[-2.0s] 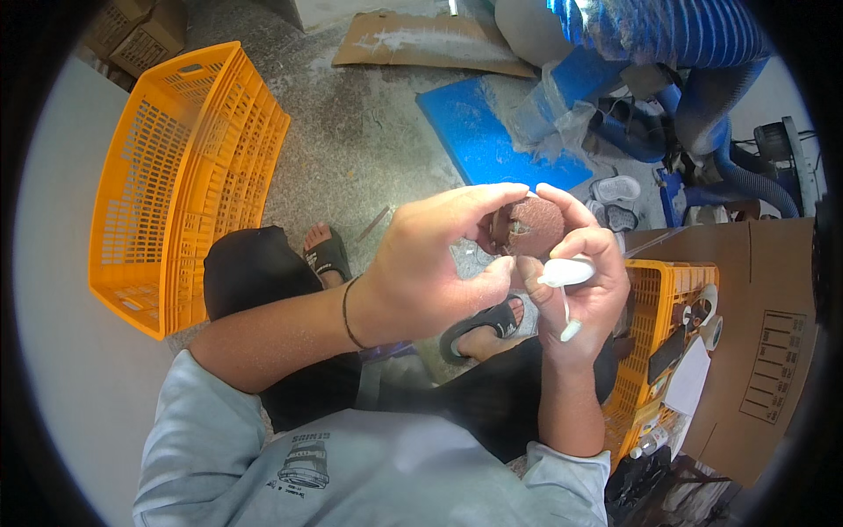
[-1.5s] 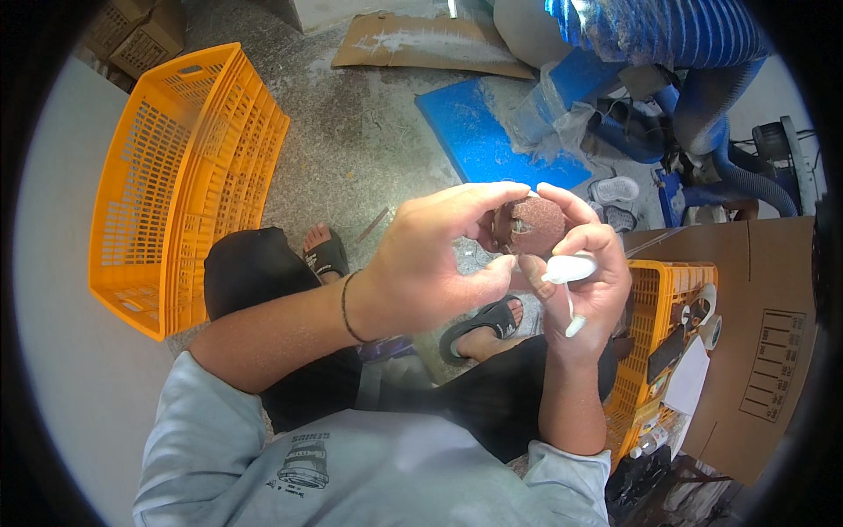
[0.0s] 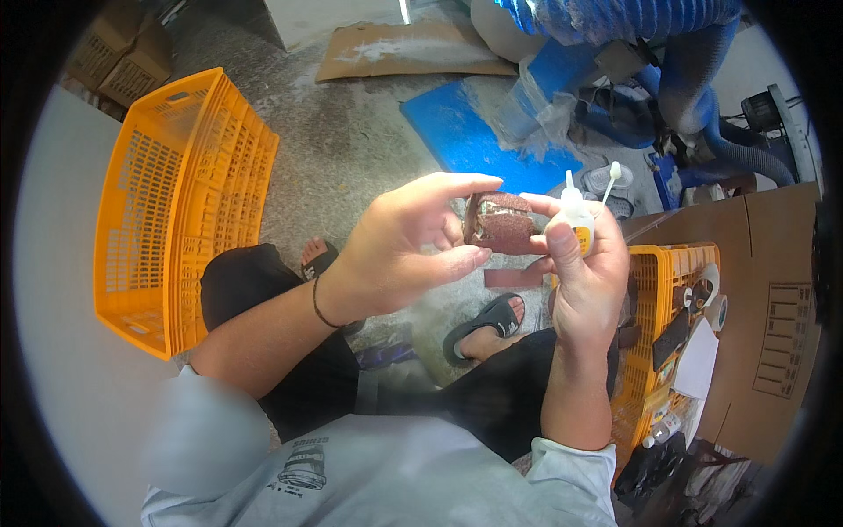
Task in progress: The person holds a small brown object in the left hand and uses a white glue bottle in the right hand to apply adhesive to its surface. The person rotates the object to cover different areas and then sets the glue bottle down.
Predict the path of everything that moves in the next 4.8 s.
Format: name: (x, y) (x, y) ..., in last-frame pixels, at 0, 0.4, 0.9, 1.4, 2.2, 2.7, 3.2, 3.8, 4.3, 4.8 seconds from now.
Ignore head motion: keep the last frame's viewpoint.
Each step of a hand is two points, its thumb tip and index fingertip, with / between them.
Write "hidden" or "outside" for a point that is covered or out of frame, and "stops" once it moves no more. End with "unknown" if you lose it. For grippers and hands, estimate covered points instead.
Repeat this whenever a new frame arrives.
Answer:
brown sanding drum on a metal shaft: (501, 223) (467, 214) (440, 186) (442, 191) stops
white glue bottle with tethered cap: (572, 224) (562, 236) (522, 259) stops
left hand: (478, 262)/(492, 190) (459, 227)/(478, 170) (453, 196)/(453, 162) (453, 208)/(452, 163) (460, 207)/(447, 166) stops
right hand: (552, 214)/(550, 216) (542, 250)/(550, 225) (511, 266)/(525, 232) (505, 266)/(517, 231) stops

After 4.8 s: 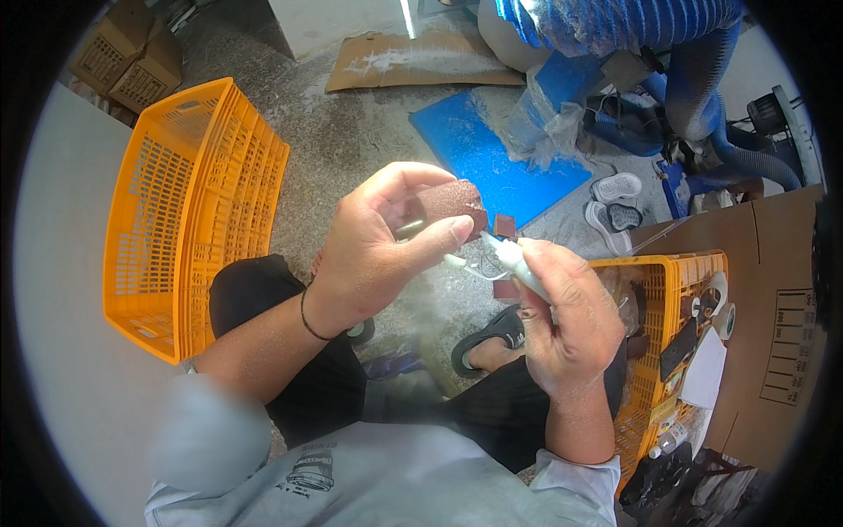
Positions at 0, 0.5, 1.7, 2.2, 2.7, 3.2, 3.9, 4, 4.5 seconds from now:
brown sanding drum on a metal shaft: (449, 208) (447, 203) (458, 246) (456, 250) (459, 260) stops
white glue bottle with tethered cap: (524, 270) (559, 259) (539, 282) (535, 290) (540, 305) stops
left hand: (468, 224)/(456, 183) (457, 212)/(456, 170) (471, 286)/(477, 207) (461, 290)/(478, 208) (457, 301)/(483, 217) stops
right hand: (516, 279)/(524, 248) (543, 266)/(567, 235) (487, 288)/(511, 271) (479, 292)/(508, 280) (478, 311)/(509, 287) (476, 312)/(514, 297) (481, 309)/(518, 295) stops

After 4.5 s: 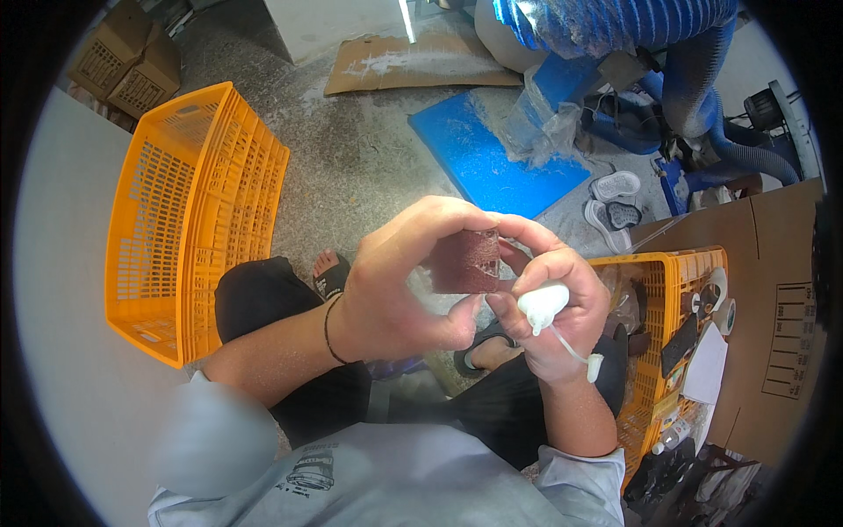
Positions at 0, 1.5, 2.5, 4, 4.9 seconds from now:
brown sanding drum on a metal shaft: (464, 261) (465, 262) (464, 263) (463, 257) (452, 206)
white glue bottle with tethered cap: (543, 304) (543, 306) (544, 305) (541, 301) (532, 270)
left hand: (460, 304)/(486, 222) (460, 304)/(487, 221) (464, 301)/(490, 221) (468, 281)/(491, 219) (459, 238)/(460, 176)
right hand: (485, 306)/(519, 289) (482, 312)/(514, 292) (482, 313)/(515, 292) (483, 302)/(516, 287) (516, 280)/(535, 242)

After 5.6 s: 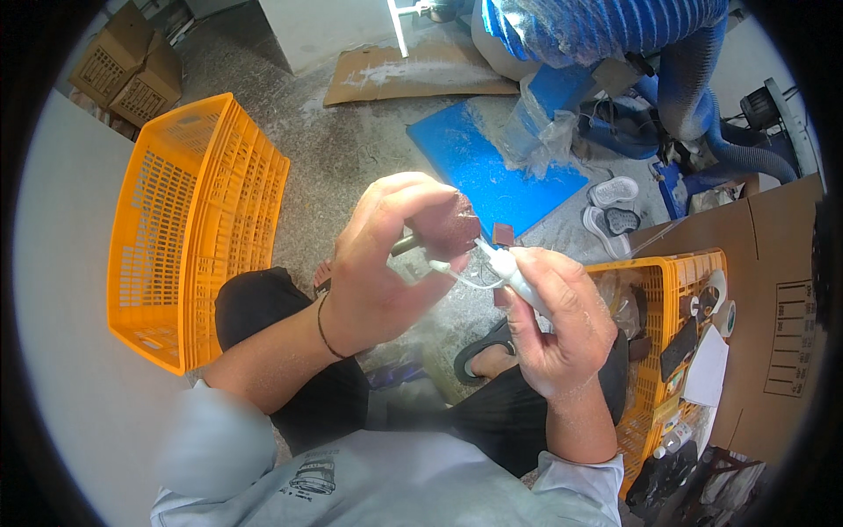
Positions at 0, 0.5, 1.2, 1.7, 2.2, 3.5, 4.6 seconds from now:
brown sanding drum on a metal shaft: (445, 225) (447, 226) (447, 222) (460, 253) (459, 255) stops
white glue bottle with tethered cap: (519, 279) (518, 280) (533, 268) (527, 275) (523, 279) (525, 292) (525, 293)
left hand: (455, 257)/(452, 194) (454, 258)/(452, 194) (454, 258)/(455, 192) (462, 282)/(484, 223) (461, 281)/(482, 226) (452, 293)/(473, 237) (463, 294)/(470, 227)

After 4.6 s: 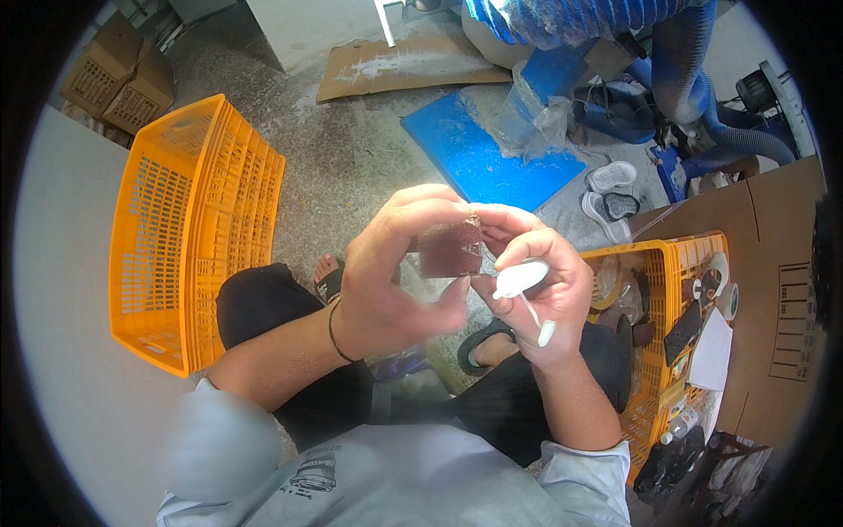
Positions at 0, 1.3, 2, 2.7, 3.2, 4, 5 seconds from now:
brown sanding drum on a metal shaft: (450, 246) (451, 247) (454, 245) (456, 233) (446, 210) stops
white glue bottle with tethered cap: (522, 277) (522, 282) (524, 280) (527, 263) (544, 261) (514, 261) (509, 260)
left hand: (459, 280)/(462, 211) (457, 281)/(459, 203) (460, 276)/(462, 199) (466, 266)/(473, 194) (456, 248)/(461, 183) (445, 247)/(456, 193) (446, 242)/(461, 201)
right hand: (481, 296)/(495, 266) (477, 295)/(497, 275) (485, 292)/(502, 269) (487, 276)/(506, 256) (511, 272)/(534, 242) (505, 275)/(514, 240) (513, 278)/(512, 238)

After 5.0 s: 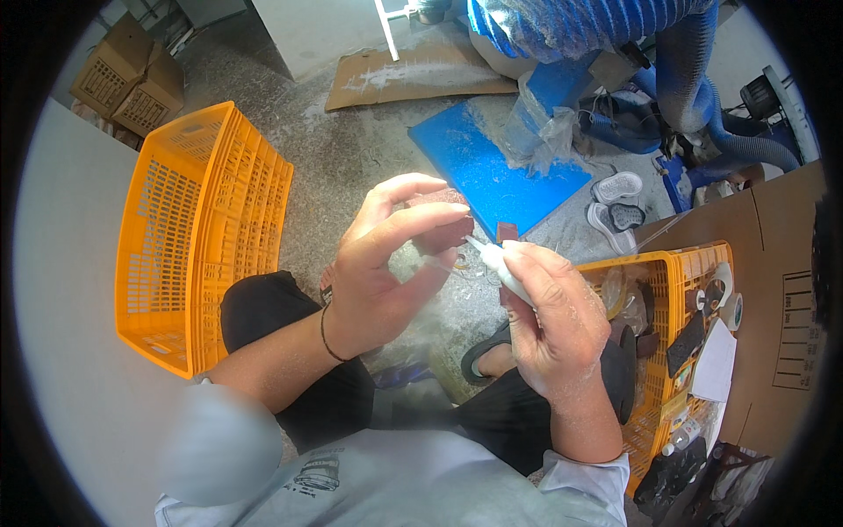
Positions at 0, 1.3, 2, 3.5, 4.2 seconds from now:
brown sanding drum on a metal shaft: (441, 224) (442, 224) (442, 233) (450, 254) (451, 254)
white glue bottle with tethered cap: (508, 271) (509, 272) (528, 250) (515, 271) (516, 272)
left hand: (447, 253)/(461, 214) (447, 257)/(461, 216) (445, 263)/(455, 218) (463, 279)/(459, 215) (466, 281)/(460, 215)
right hand: (513, 290)/(511, 250) (516, 292)/(512, 252) (530, 267)/(516, 231) (480, 283)/(491, 262) (483, 283)/(491, 261)

